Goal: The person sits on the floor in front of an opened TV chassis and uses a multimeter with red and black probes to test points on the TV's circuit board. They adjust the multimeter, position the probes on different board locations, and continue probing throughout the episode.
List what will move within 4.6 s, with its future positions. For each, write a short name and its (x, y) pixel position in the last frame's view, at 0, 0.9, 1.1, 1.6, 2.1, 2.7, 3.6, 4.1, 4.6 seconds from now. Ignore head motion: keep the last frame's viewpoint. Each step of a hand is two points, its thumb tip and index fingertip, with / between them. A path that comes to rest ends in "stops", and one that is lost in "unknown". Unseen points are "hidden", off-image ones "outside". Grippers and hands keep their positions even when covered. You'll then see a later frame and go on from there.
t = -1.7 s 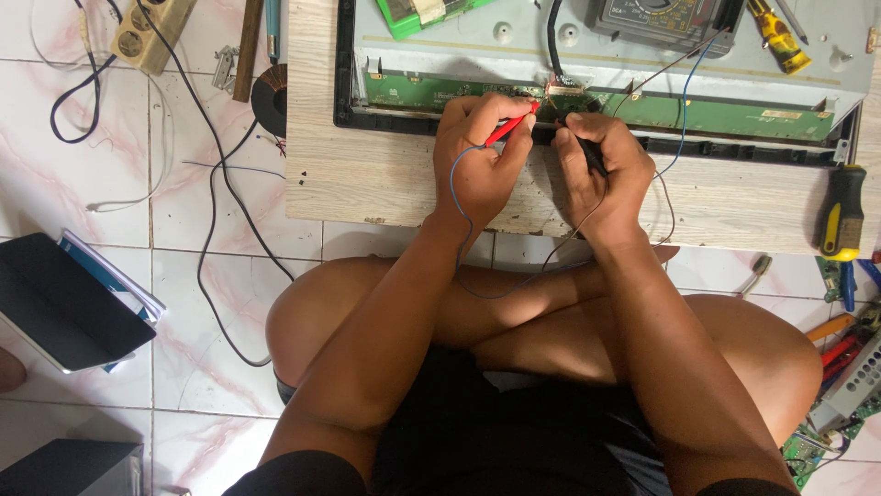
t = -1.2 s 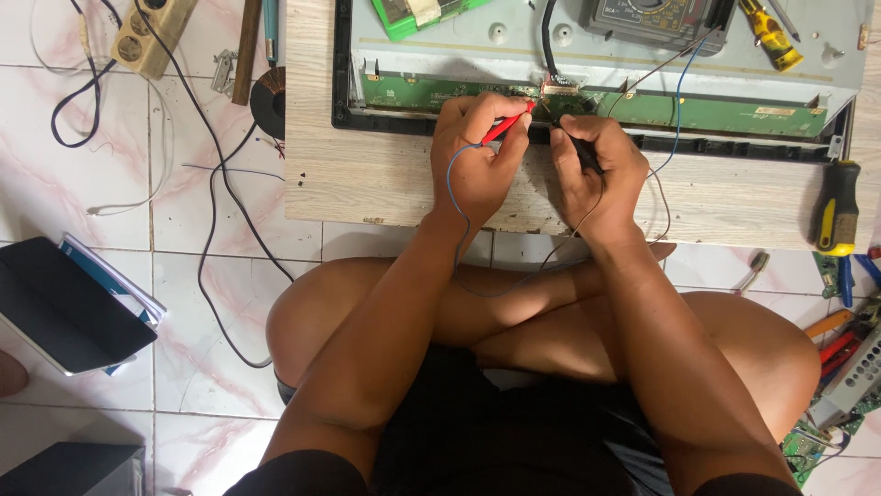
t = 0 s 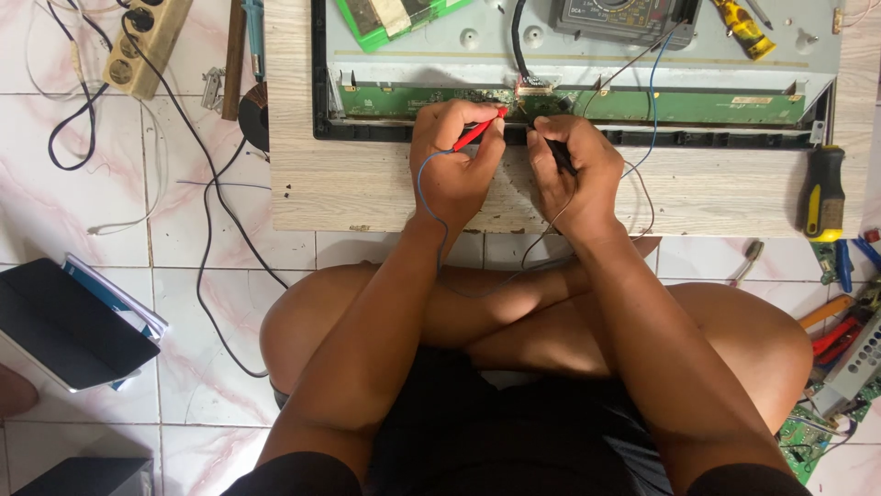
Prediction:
red multimeter probe: (476, 132) (472, 116) (472, 114) (471, 115) (471, 111) (468, 113) (468, 97) stops
black multimeter probe: (555, 149) (551, 135) (549, 134) (548, 134) (551, 131) (547, 132) stops
left hand: (498, 123)/(493, 113) (490, 111)/(485, 96) (488, 113)/(484, 98) (489, 109)/(483, 95) (490, 107)/(486, 91) (489, 103)/(483, 91) stops
right hand: (534, 134)/(544, 128) (532, 124)/(538, 108) (528, 126)/(535, 109) (528, 125)/(532, 108) (531, 121)/(534, 105) (527, 118)/(533, 104) (526, 108)/(533, 99) (525, 110)/(534, 97) (524, 115)/(530, 100)

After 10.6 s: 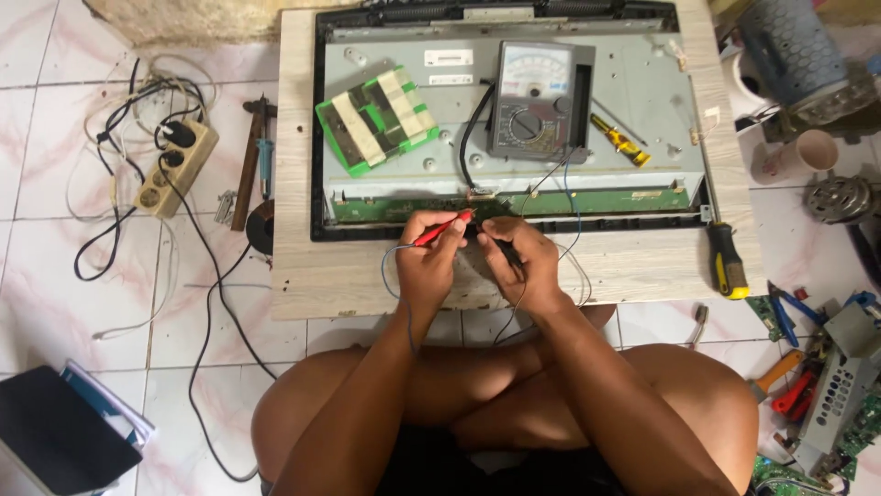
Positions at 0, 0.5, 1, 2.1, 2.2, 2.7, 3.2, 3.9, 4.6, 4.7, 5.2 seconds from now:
red multimeter probe: (439, 230) (437, 231) (429, 236) (428, 233) (428, 232) (432, 230) (433, 230) (432, 233) (434, 237) (438, 243) (414, 244)
black multimeter probe: (504, 248) (504, 251) (501, 260) (498, 260) (499, 259) (504, 258) (506, 258) (503, 262) (508, 264) (502, 283) (539, 272)
left hand: (460, 226)/(454, 219) (457, 225)/(452, 219) (461, 225)/(453, 223) (468, 224)/(454, 219) (468, 223)/(455, 219) (473, 223)/(459, 219) (473, 222)/(460, 219) (471, 225)/(458, 222) (472, 229)/(462, 227) (476, 237)/(465, 238) (445, 237)/(431, 228)
right hand: (484, 238)/(492, 230) (484, 241)/(490, 232) (482, 248)/(486, 237) (590, 116)/(599, 106) (576, 107)/(586, 97) (581, 106)/(592, 100) (581, 105)/(593, 104) (575, 110)/(589, 111) (516, 256)/(514, 224) (495, 293)/(491, 258) (519, 258)/(526, 255)

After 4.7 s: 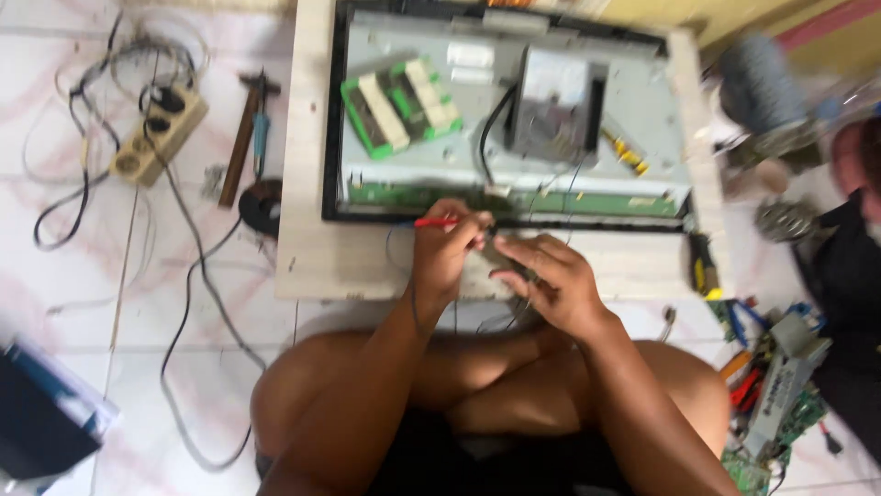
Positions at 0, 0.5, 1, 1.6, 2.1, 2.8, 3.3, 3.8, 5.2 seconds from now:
red multimeter probe: (439, 222) (418, 222) (435, 213) (440, 223) (448, 223) stops
black multimeter probe: (512, 262) (539, 254) (514, 242) (503, 236) stops
left hand: (478, 218)/(467, 218) (450, 215)/(435, 206) (459, 209)/(454, 197) (459, 215)/(451, 211) (464, 218)/(458, 211) stops
right hand: (503, 272)/(503, 237) (521, 240)/(527, 237) (498, 231)/(504, 225) (490, 229)/(495, 221) stops

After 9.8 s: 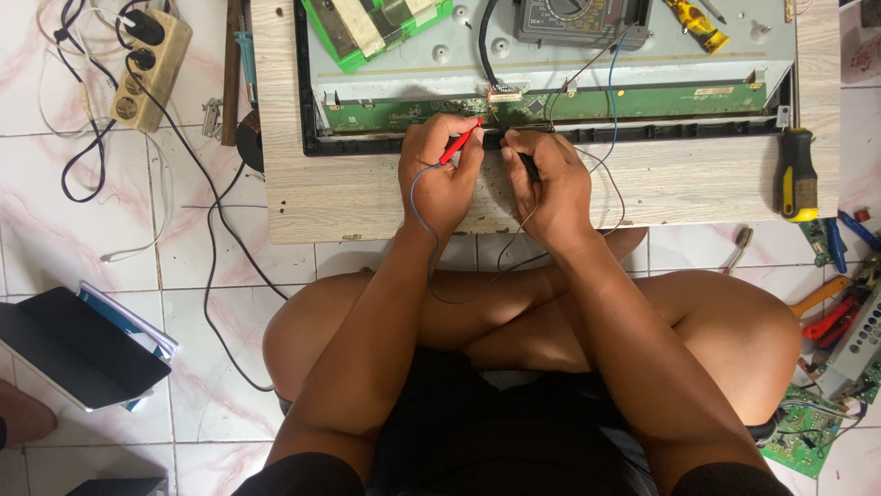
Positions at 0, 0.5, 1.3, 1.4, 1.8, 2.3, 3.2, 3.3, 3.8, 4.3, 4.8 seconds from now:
black multimeter probe: (524, 160) (525, 163) (540, 158) (542, 156) (593, 151) (576, 155) (553, 163) stops
right hand: (508, 151)/(515, 141) (509, 151)/(514, 139) (523, 147)/(530, 133) (526, 146)/(533, 132) (570, 135)/(582, 130) (558, 137)/(569, 136) (537, 146)/(551, 142) (531, 147)/(544, 142) (532, 141)/(540, 136) stops

